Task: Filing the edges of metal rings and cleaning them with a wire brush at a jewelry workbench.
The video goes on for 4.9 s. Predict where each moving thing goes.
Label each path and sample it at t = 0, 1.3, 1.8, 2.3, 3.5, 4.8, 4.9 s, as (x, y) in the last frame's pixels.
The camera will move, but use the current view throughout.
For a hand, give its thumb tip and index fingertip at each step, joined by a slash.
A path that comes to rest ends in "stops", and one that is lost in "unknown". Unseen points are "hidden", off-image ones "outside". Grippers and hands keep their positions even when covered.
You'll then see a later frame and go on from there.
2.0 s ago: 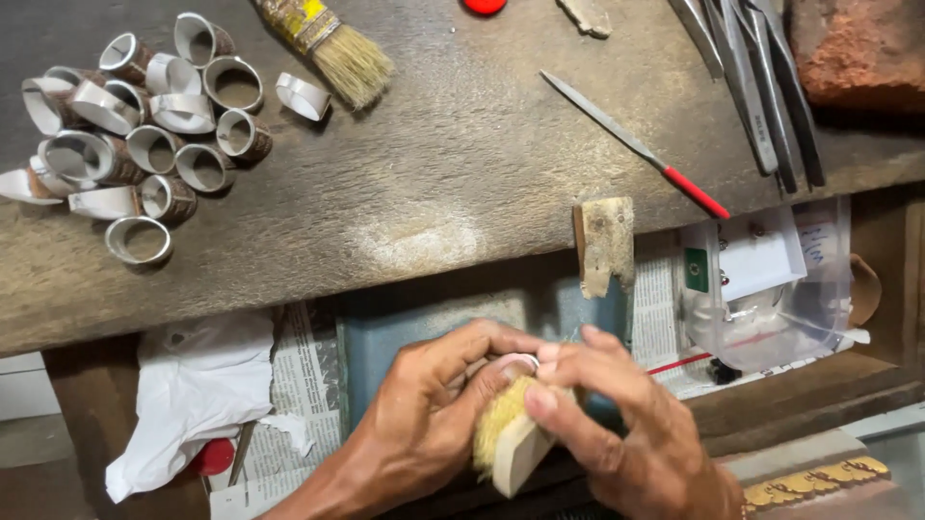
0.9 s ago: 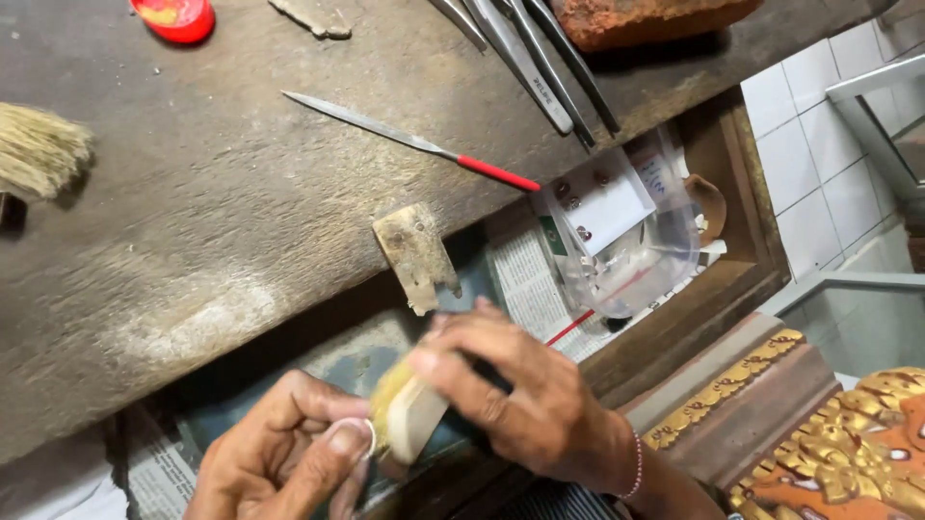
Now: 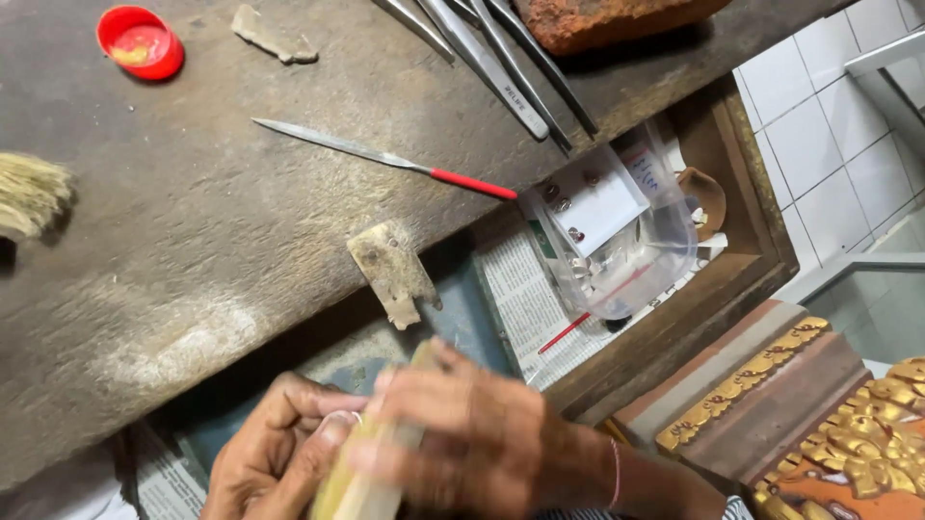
wooden brass wire brush: (369, 469) (408, 365) (445, 374) (358, 505) (352, 461) (422, 369) (420, 377)
silver metal ring: (343, 423) (357, 402) (375, 398) (350, 424) hidden (353, 419) (348, 421)
left hand: (342, 422)/(362, 413) (361, 431)/(374, 385) (369, 426)/(391, 381) (337, 449)/(371, 406) (325, 472)/(368, 405) (343, 449)/(367, 391) (334, 430)/(363, 384)
right hand: (413, 487)/(361, 457) (427, 377)/(423, 321) (451, 394)/(455, 328) (416, 459)/(373, 446) (410, 433)/(369, 414) (446, 382)/(437, 326) (444, 388)/(434, 329)

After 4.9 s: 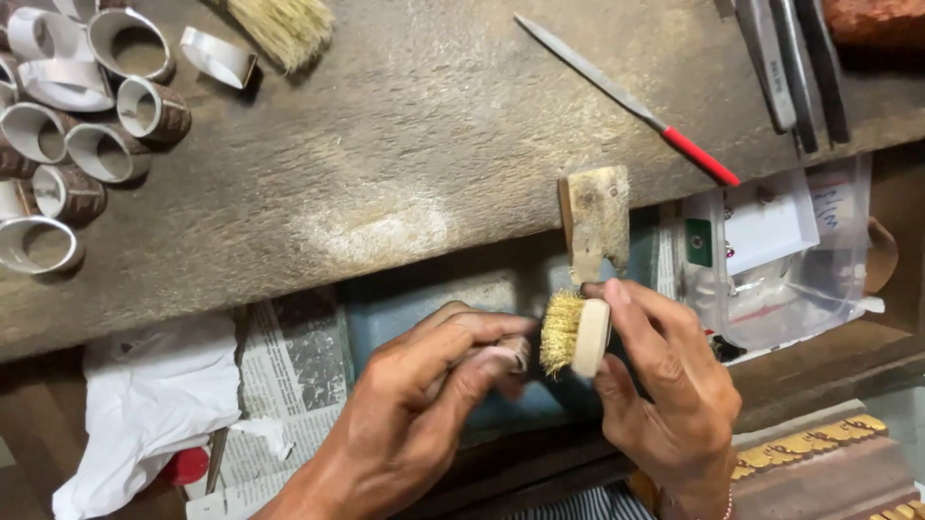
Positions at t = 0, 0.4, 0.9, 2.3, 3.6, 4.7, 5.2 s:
wooden brass wire brush: (578, 335) (586, 380) (540, 300) (526, 293) (523, 288) (726, 8) (757, 7)
red-handled metal file: (629, 103) (629, 103) (629, 103) (629, 103) (629, 103) (631, 73) (686, 119)
silver metal ring: (513, 354) (519, 371) (488, 329) (488, 320) (495, 323) hidden hidden
left hand: (502, 358)/(532, 323) (515, 367)/(539, 347) (481, 328)/(507, 313) (484, 320)/(488, 310) (494, 321)/(494, 323) (425, 318)/(419, 254) unknown
right hand: (601, 354)/(613, 292) (602, 376)/(622, 320) (551, 340)/(577, 283) (535, 342)/(560, 284) (537, 337)/(557, 279) (704, 72)/(716, 28) (760, 115)/(744, 131)

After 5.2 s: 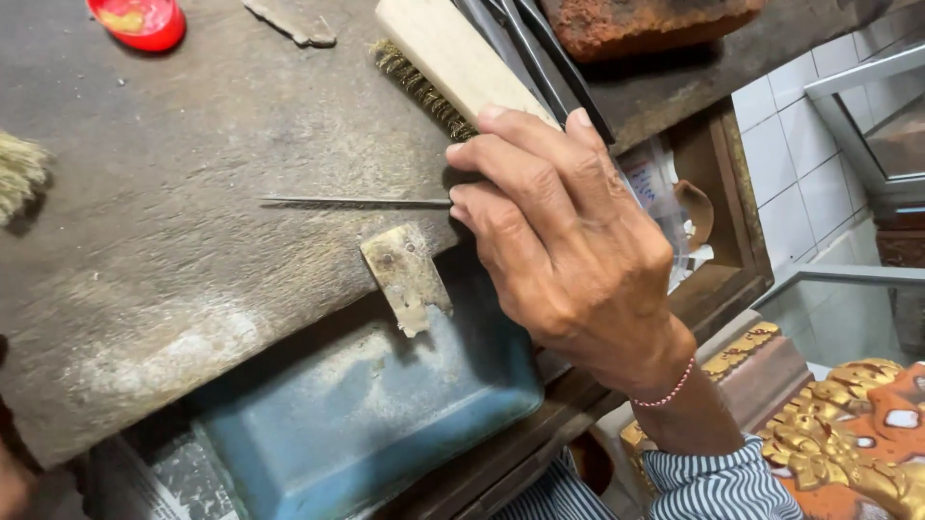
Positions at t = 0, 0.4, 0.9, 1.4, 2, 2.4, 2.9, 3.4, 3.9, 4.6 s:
wooden brass wire brush: (465, 79) (481, 105) stops
red-handled metal file: (412, 204) (671, 224) (574, 269) (682, 303) (539, 340) (438, 366) (448, 371) (448, 376) (474, 349) (436, 315)
silver metal ring: hidden hidden hidden (642, 282) (361, 414) (408, 359) (349, 405) (381, 391) (312, 413) (132, 373)
right hand: (468, 190)/(471, 199) (690, 256)/(693, 233) (572, 276)/(570, 266) (643, 309)/(642, 305) (468, 378)/(423, 375) (450, 375)/(433, 343) (423, 396)/(428, 346) (421, 396)/(418, 354) (470, 367)/(455, 333) (459, 327)/(430, 329)

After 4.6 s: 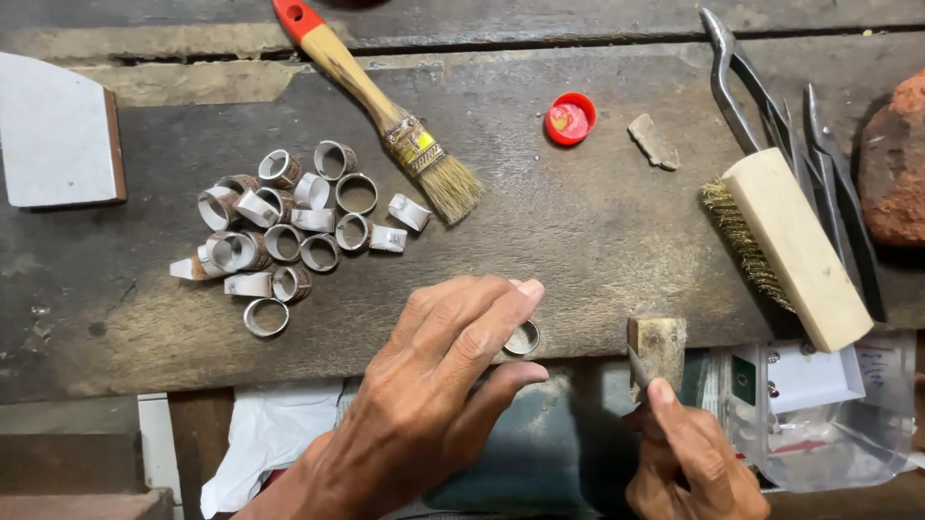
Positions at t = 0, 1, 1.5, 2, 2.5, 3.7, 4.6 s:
red-handled metal file: (646, 383) (644, 381) (645, 383) (596, 372) (570, 373) (550, 350) (566, 360)
left hand: (540, 366)/(531, 295) (504, 339)/(548, 302) (534, 366)/(536, 302) (497, 360)/(517, 351) (531, 353)/(522, 350) (524, 360)/(527, 347) (516, 359)/(523, 348)
right hand: (669, 403)/(656, 395) (651, 403)/(655, 388) (659, 431)/(658, 393) (613, 429)/(611, 379) (586, 411)/(587, 379) (585, 405)/(566, 350) (607, 423)/(582, 372)

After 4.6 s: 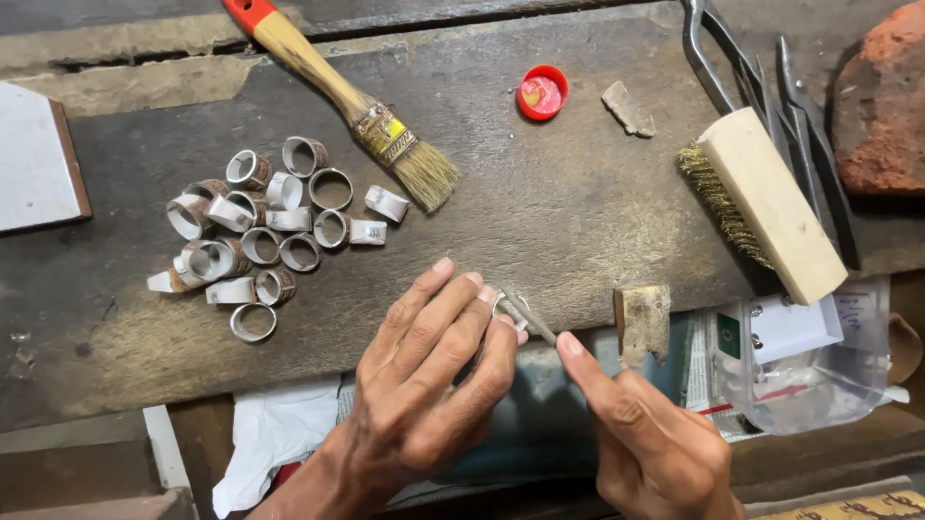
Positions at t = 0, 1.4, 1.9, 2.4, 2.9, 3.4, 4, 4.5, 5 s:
red-handled metal file: (552, 338) (520, 313) (513, 307) (517, 311) (517, 309) (562, 349) (570, 361) (550, 370) (535, 319)
silver metal ring: (510, 312) (512, 312) (508, 309) (509, 310) (509, 312) (512, 335) (505, 341) (514, 325) (519, 327)
left hand: (501, 346)/(508, 333) (503, 346)/(509, 337) (504, 342)/(507, 334) (503, 342)/(506, 336) (502, 341)/(508, 335) (499, 355)/(495, 357) (481, 366)/(499, 357) (507, 363)/(507, 349) (518, 357)/(511, 351)
right hand: (596, 395)/(569, 349) (579, 371)/(545, 328) (577, 364)/(538, 320) (583, 366)/(538, 325) (573, 371)/(543, 322) (590, 404)/(581, 358) (590, 407)/(586, 366) (585, 416)/(566, 376) (589, 385)/(555, 335)

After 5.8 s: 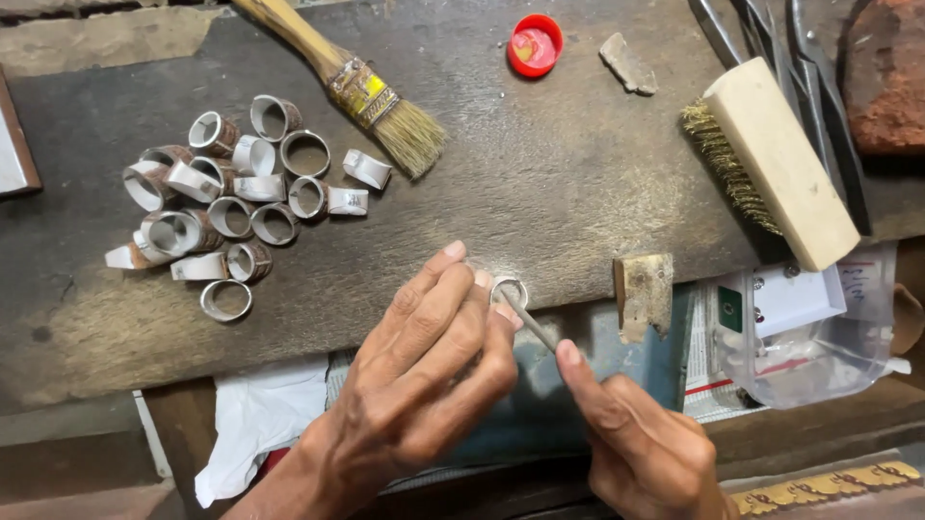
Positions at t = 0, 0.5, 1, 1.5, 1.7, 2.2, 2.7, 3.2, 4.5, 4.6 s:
red-handled metal file: (549, 344) (566, 332) (519, 295) (550, 319) (553, 341) (551, 334) (558, 332) (554, 328) (566, 332) (566, 343)
silver metal ring: (509, 295) (512, 309) (514, 314) (515, 309) (516, 297) (514, 286) (516, 287) (517, 289) (517, 305) (514, 303)
left hand: (514, 315)/(500, 329) (514, 342)/(504, 336) (510, 358)/(508, 339) (523, 336)/(513, 323) (514, 335)/(510, 325) (513, 320)/(505, 319) (511, 325)/(507, 318) (519, 323)/(506, 321) stops
right hand: (610, 392)/(567, 353) (604, 392)/(585, 346) (556, 358)/(539, 304) (590, 381)/(571, 327) (597, 389)/(565, 346) (605, 386)/(574, 338) (610, 386)/(578, 338) (599, 386)/(578, 337) (613, 391)/(584, 345) (615, 401)/(587, 354)

